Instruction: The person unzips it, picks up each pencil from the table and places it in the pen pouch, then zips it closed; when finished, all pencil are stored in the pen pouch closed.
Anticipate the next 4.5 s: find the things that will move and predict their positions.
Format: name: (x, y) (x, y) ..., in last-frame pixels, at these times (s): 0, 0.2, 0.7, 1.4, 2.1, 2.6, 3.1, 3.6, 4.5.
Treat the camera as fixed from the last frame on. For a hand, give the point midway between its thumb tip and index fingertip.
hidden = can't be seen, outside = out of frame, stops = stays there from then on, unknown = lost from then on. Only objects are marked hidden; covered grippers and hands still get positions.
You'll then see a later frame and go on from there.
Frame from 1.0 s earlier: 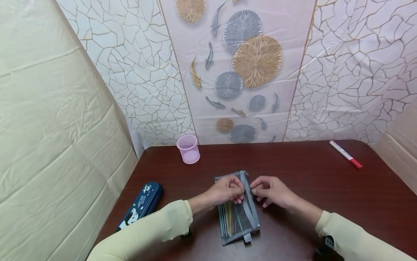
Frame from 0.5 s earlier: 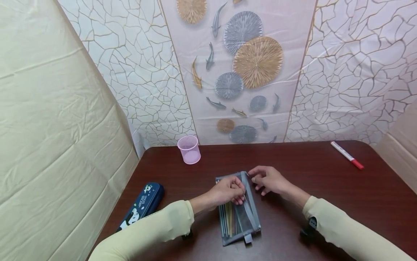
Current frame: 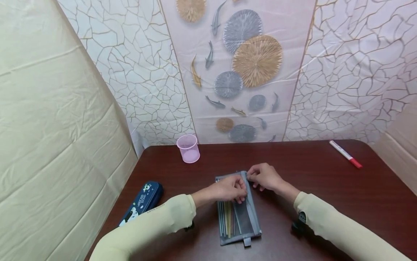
gray mesh zipper pencil pouch: (237, 210) (238, 209) (237, 207) (238, 205) (237, 202) (236, 197) (236, 184) (241, 181) (255, 172)
left hand: (250, 190) (247, 178) (246, 171) (243, 170) (239, 168) (238, 163) (232, 156) (235, 152) (228, 160)
right hand: (251, 176) (251, 175) (253, 173) (255, 170) (252, 172) (252, 175) (257, 184) (273, 188) (286, 155)

